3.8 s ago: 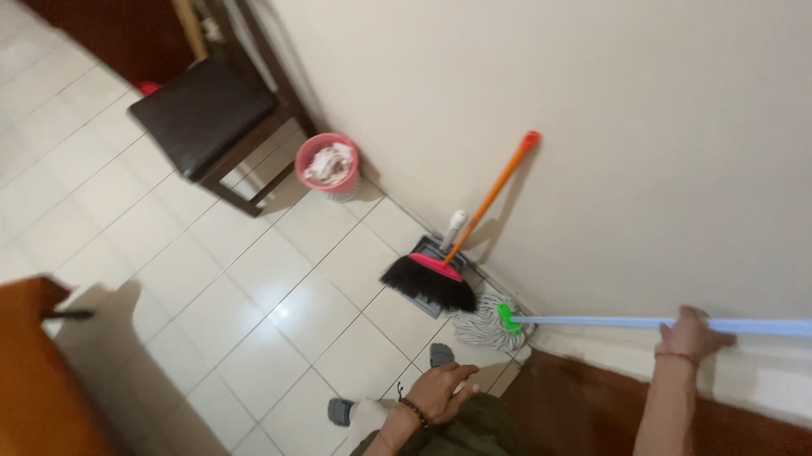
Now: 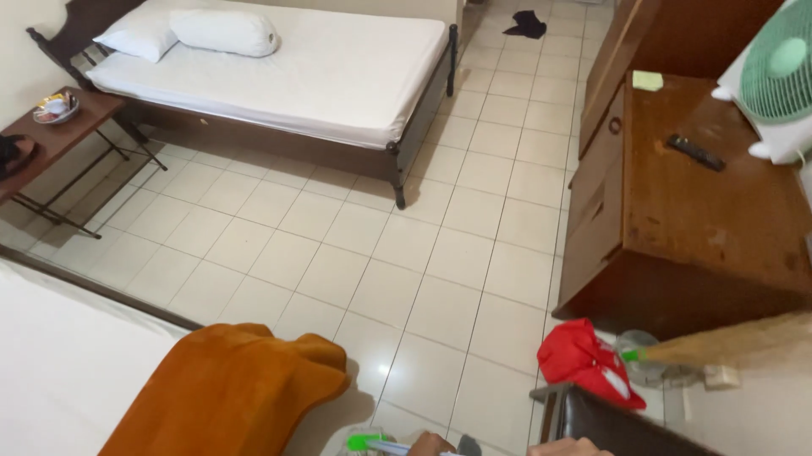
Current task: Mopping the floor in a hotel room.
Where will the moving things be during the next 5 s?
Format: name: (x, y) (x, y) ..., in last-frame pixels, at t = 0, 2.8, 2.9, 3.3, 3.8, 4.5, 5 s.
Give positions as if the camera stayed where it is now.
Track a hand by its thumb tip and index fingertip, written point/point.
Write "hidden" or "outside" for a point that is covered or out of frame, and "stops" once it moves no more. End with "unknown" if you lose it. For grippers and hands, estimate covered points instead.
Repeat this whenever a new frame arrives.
string mop with blue handle: hidden (424, 62) (424, 60) (404, 25) outside outside outside

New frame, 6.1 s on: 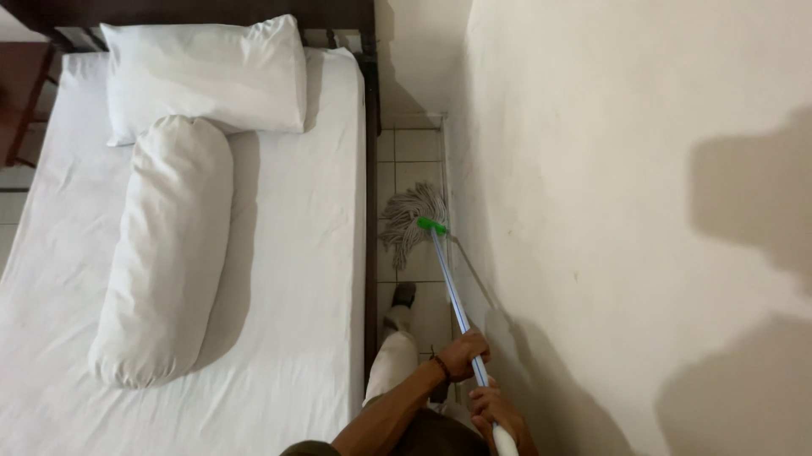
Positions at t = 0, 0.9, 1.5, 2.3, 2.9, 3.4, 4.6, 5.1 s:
string mop with blue handle: (452, 286) (428, 199) (424, 169) (438, 187) (446, 185) (439, 150) (401, 149) (397, 121)
left hand: (487, 356)/(483, 354) (456, 257)/(447, 253) (455, 235)/(460, 231) (467, 252)/(465, 249) (465, 243)/(471, 236) (455, 222)/(460, 216) (439, 211)/(438, 208) (417, 189)/(417, 183)

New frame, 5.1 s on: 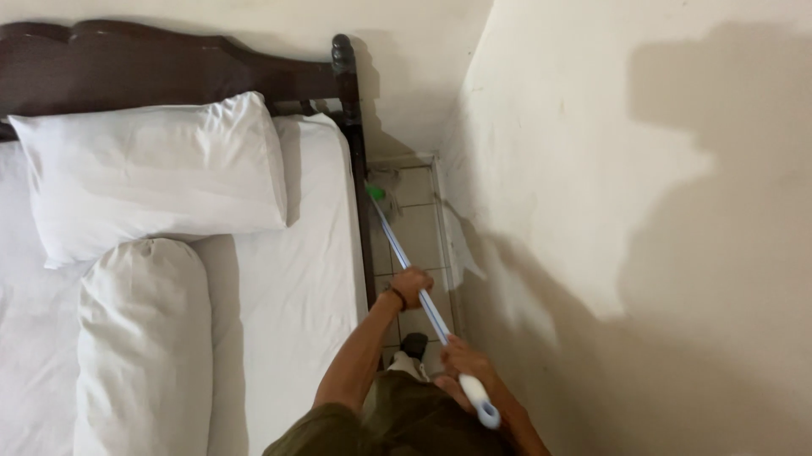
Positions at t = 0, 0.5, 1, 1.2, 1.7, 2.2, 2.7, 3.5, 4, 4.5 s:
string mop with blue handle: (400, 253) (464, 349) (464, 262) (485, 319) (412, 271) (477, 351) (436, 276) (372, 434) outside outside
left hand: (428, 301)/(427, 295) (499, 397)/(505, 391) (472, 313)/(479, 303) (505, 373)/(512, 363) (451, 300)/(447, 292) (484, 366)/(485, 363) (474, 304)/(473, 299) (446, 425)/(454, 408) outside outside
right hand: (439, 378)/(458, 382) (549, 423)/(572, 455) (481, 401)/(504, 408) (540, 438)/outside (470, 373)/(486, 382) (553, 355)/(567, 386) (487, 384)/(514, 393) outside outside outside

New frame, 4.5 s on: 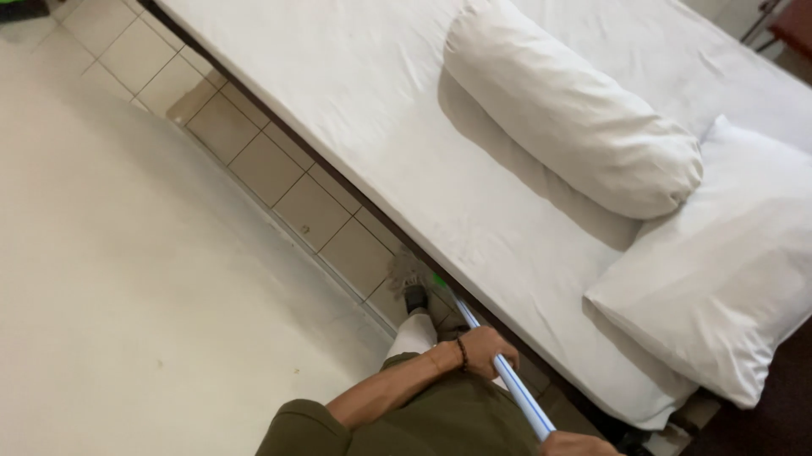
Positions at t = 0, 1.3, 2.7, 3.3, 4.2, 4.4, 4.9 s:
string mop with blue handle: (471, 319) (345, 268) (336, 272) (323, 226) (293, 274) (335, 298) (299, 254)
left hand: (496, 366)/(511, 363) (418, 274)/(421, 266) (398, 244)/(400, 248) (391, 223)/(391, 231) (371, 260)/(367, 267) (401, 275)/(401, 271) (370, 248)/(368, 253)
right hand: (545, 441)/outside (386, 253)/(422, 257) (374, 222)/(403, 226) (356, 256)/(374, 249) (327, 292)/(347, 283) (360, 253)/(391, 243) (341, 282)/(359, 272)

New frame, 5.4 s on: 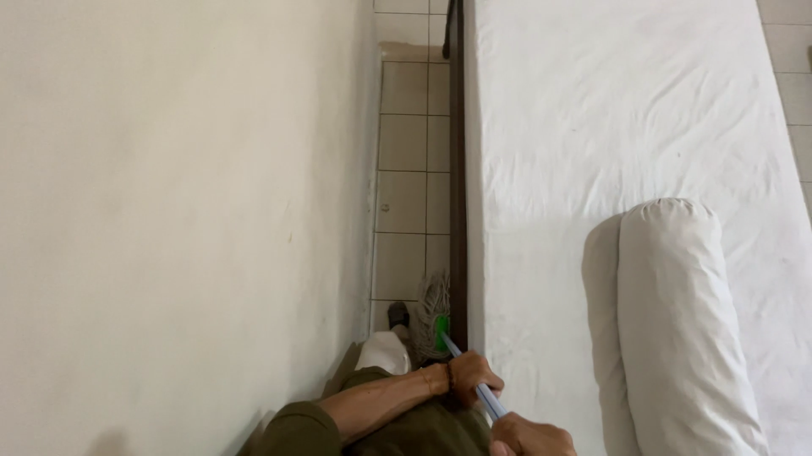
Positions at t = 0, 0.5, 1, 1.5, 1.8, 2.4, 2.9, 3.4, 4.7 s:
string mop with blue handle: (458, 355) (441, 291) (445, 352) (443, 304) (442, 370) (420, 244) (400, 276) (412, 246) (364, 222)
left hand: (493, 393)/(483, 392) (469, 338)/(461, 338) (482, 397)/(475, 396) (473, 349)/(460, 351) (464, 416)/(461, 417) (443, 288)/(435, 289) (442, 299)/(433, 303) (454, 274)/(445, 279) (409, 255)/(407, 256)
right hand: (490, 438)/outside (463, 427)/(480, 446) (498, 453)/outside (472, 431)/outside (470, 421)/(468, 432) (429, 353)/(435, 369) (469, 335)/(479, 359) (498, 314)/(512, 337) (437, 202)/(444, 231)

